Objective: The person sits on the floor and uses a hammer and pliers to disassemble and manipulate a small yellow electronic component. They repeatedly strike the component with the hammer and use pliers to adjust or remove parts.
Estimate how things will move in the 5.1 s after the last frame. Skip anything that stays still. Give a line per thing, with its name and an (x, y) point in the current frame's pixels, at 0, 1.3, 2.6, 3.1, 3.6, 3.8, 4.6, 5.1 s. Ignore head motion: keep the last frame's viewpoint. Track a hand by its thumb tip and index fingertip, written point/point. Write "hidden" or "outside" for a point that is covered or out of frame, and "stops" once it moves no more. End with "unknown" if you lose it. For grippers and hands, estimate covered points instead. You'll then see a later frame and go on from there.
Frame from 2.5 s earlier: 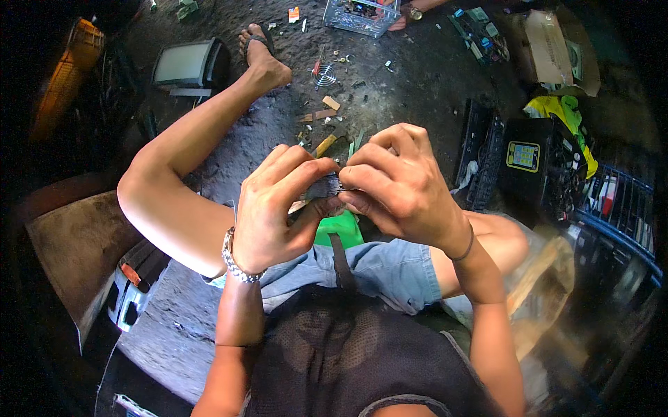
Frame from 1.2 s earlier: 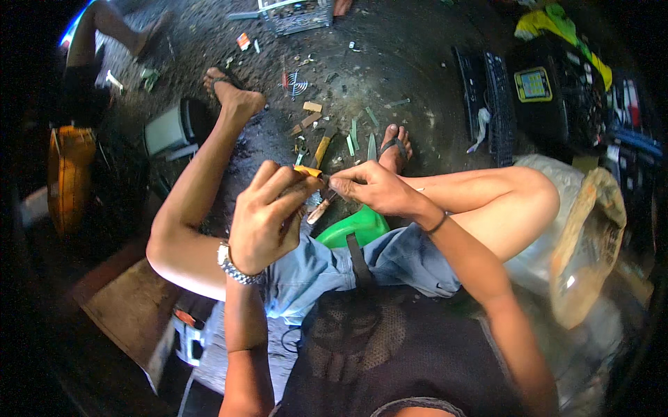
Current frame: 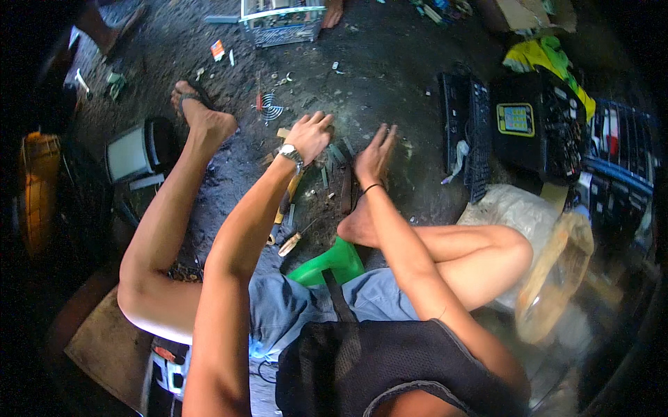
claw hammer with yellow and black handle: (286, 198) (289, 188) (299, 182) (290, 147) (306, 117) (311, 111) (312, 121) (313, 123)
left hand: (324, 137)/(326, 131) (292, 211)/(292, 212) (295, 212)/(288, 197) (287, 194)/(277, 157) (299, 169)/(294, 128) (304, 161)/(304, 122) (300, 174)/(305, 134) (299, 181)/(307, 132)
right hand: (371, 144)/(386, 125) (594, 127)/(589, 108) (336, 134)/(337, 130) (335, 130)/(337, 126) (334, 131)/(336, 127) (332, 132)/(338, 131) (337, 136)/(339, 133) (350, 140)/(350, 137)

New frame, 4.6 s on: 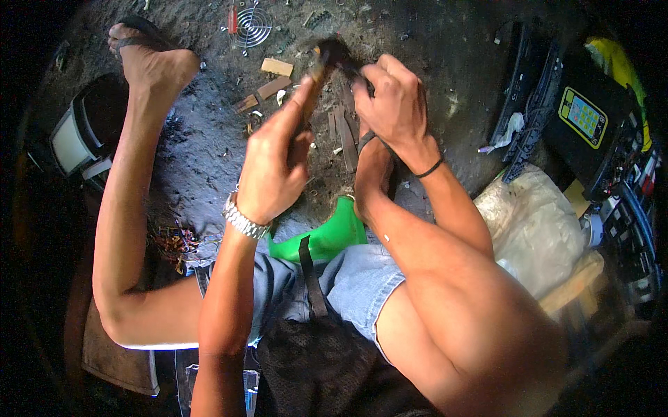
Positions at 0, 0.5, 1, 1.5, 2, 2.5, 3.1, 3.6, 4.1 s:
claw hammer with yellow and black handle: (316, 79) (319, 76) (306, 85) (270, 99) (277, 84) (321, 79) (323, 119) (287, 134) (273, 144)
left hand: (294, 142)/(306, 82) (294, 148)/(310, 78) (299, 140)/(295, 83) (271, 149)/(256, 98) (280, 141)/(262, 85) (301, 139)/(307, 81) (304, 175)/(316, 120) (282, 168)/(277, 132) (336, 71)/(359, 53)
right hand: (360, 80)/(363, 75) (379, 91)/(380, 85) (370, 86)/(374, 79) (369, 84)/(372, 78) (366, 85)/(368, 79) (364, 87)/(365, 83) (376, 117)/(375, 111) (348, 85)/(360, 75) (349, 79)/(365, 65)

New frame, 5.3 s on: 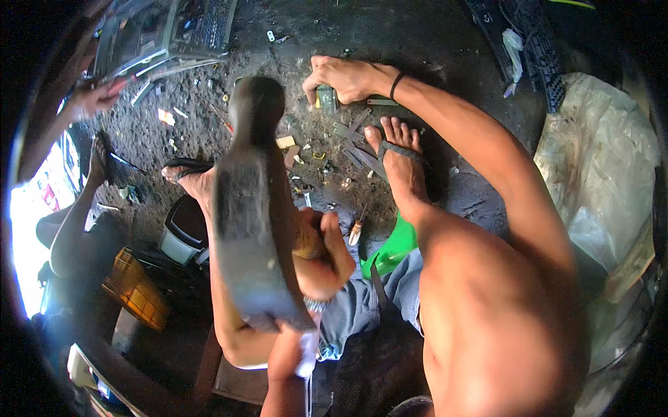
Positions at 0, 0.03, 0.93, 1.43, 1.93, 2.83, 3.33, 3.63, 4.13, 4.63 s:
small yellow transformer with metal core: (325, 99) (322, 99) (312, 101) (314, 110) (315, 107) (315, 107) (312, 110) (316, 108) (316, 108) (310, 111)
claw hammer with yellow and black handle: (273, 219) (282, 198) (288, 155) (320, 175) (302, 170) (253, 168) (303, 172) (265, 164) (306, 161) (333, 179)
left hand: (335, 216)/(310, 201) (335, 207)/(313, 194) (318, 201)/(293, 186) (329, 213)/(310, 198) (327, 218)/(301, 202) (321, 212)/(286, 193) (329, 215)/(303, 199) (322, 216)/(278, 189) (321, 214)/(285, 183) (334, 225)/(308, 182)
right hand: (338, 93)/(316, 95) (337, 93)/(316, 94) (325, 104)/(307, 105) (322, 106)/(310, 111) (321, 103)/(309, 109) (322, 105)/(305, 109) (321, 109)/(305, 113) (320, 104)/(308, 108) (319, 105)/(305, 111) (317, 107)/(302, 112)

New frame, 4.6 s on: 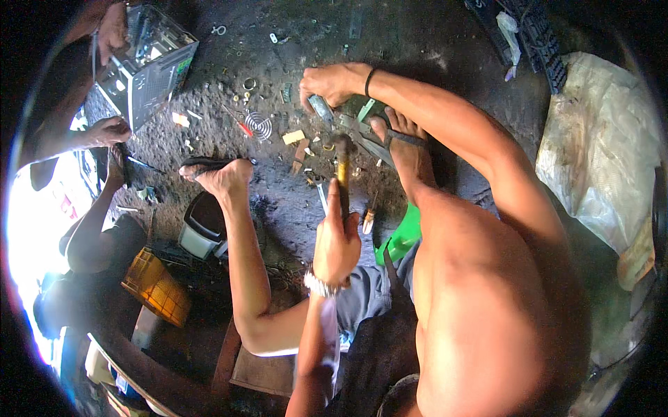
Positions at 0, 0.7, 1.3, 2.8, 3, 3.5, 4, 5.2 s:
small yellow transformer with metal core: (319, 107) (320, 107) (322, 102) (316, 107) (322, 104) (325, 104) (341, 95) (385, 69)
claw hammer with yellow and black handle: (342, 170) (335, 160) (270, 141) (331, 183) (268, 158) (291, 166) (302, 175) (317, 175)
left hand: (345, 213)/(319, 173) (340, 205)/(317, 164) (321, 209)/(283, 168) (338, 228)/(315, 188) (317, 218)/(272, 181) (329, 215)/(286, 184) (311, 205)/(284, 191) (350, 134)/(341, 137)
right hand: (326, 103)/(312, 109) (327, 103)/(311, 108) (332, 99)/(316, 105) (331, 102)/(308, 108) (335, 102)/(316, 106) (332, 104)/(315, 107) (341, 122)/(329, 103) (376, 45)/(374, 55)

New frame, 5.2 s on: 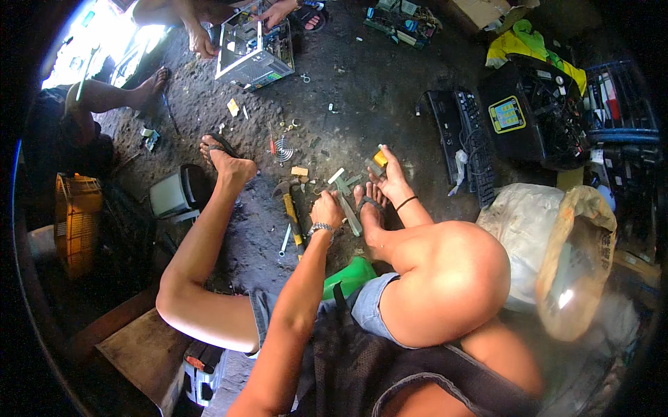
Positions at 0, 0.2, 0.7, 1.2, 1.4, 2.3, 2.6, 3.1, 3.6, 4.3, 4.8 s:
small yellow transformer with metal core: (378, 162) (383, 159) (349, 203) hidden hidden hidden hidden (379, 144) (357, 151) stops
claw hammer with yellow and black handle: (291, 212) (291, 212) (291, 212) (291, 212) (291, 212) (291, 212) (291, 212) (292, 210) (302, 196) (309, 164) (327, 161)
left hand: (336, 191)/(327, 193) (343, 193)/(329, 175) (521, 279)/(548, 272) (400, 299)/(414, 293) (407, 333)/(426, 332) (383, 293)/(410, 288) (394, 306)/(421, 305) (306, 238)/(288, 228) (318, 220)/(311, 219) (332, 178)/(322, 174) (341, 175)/(332, 173)
right hand: (382, 143)/(375, 152) (369, 153)/(368, 156) (357, 211)/(352, 193) (359, 242)/(355, 227) (361, 239)/(357, 226) (361, 231)/(358, 215) (363, 233)/(359, 217) (376, 153)/(378, 136) (352, 160)/(359, 137) (350, 155)/(363, 141) (351, 157)/(365, 143)

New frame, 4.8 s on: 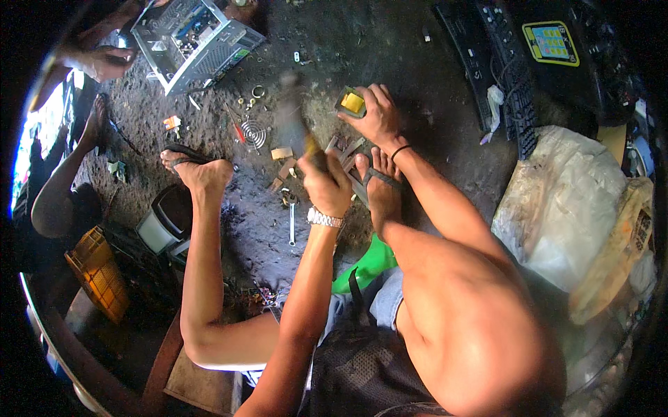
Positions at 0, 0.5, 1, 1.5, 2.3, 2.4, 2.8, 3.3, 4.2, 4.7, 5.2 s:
small yellow transformer with metal core: (352, 103) (354, 103) (362, 105) (361, 107) (352, 107) (357, 101) (358, 103) (356, 99) (345, 94) (334, 104) (335, 102)
claw hammer with yellow and black handle: (307, 141) (329, 129) (310, 161) (345, 134) (334, 122) (323, 117) (326, 145) (334, 123) (309, 137) (285, 156) (322, 139)
left hand: (332, 155)/(319, 154) (338, 157)/(326, 156) (342, 170)/(328, 164) (348, 165)/(335, 155) (339, 159)/(327, 156) (336, 157)/(326, 155) (342, 163)/(331, 155) (339, 160)/(328, 151) (329, 159)/(312, 154) (306, 184)/(297, 182) (326, 168)/(313, 166)
right hand: (341, 114)/(356, 91) (346, 115)/(361, 94) (347, 110)/(374, 101) (344, 114)/(370, 103) (357, 119)/(358, 95) (363, 111)/(364, 81) (346, 117)/(371, 94) (344, 115)/(363, 89) (340, 109)/(356, 84) (334, 133)/(348, 99) (339, 113)/(334, 86)

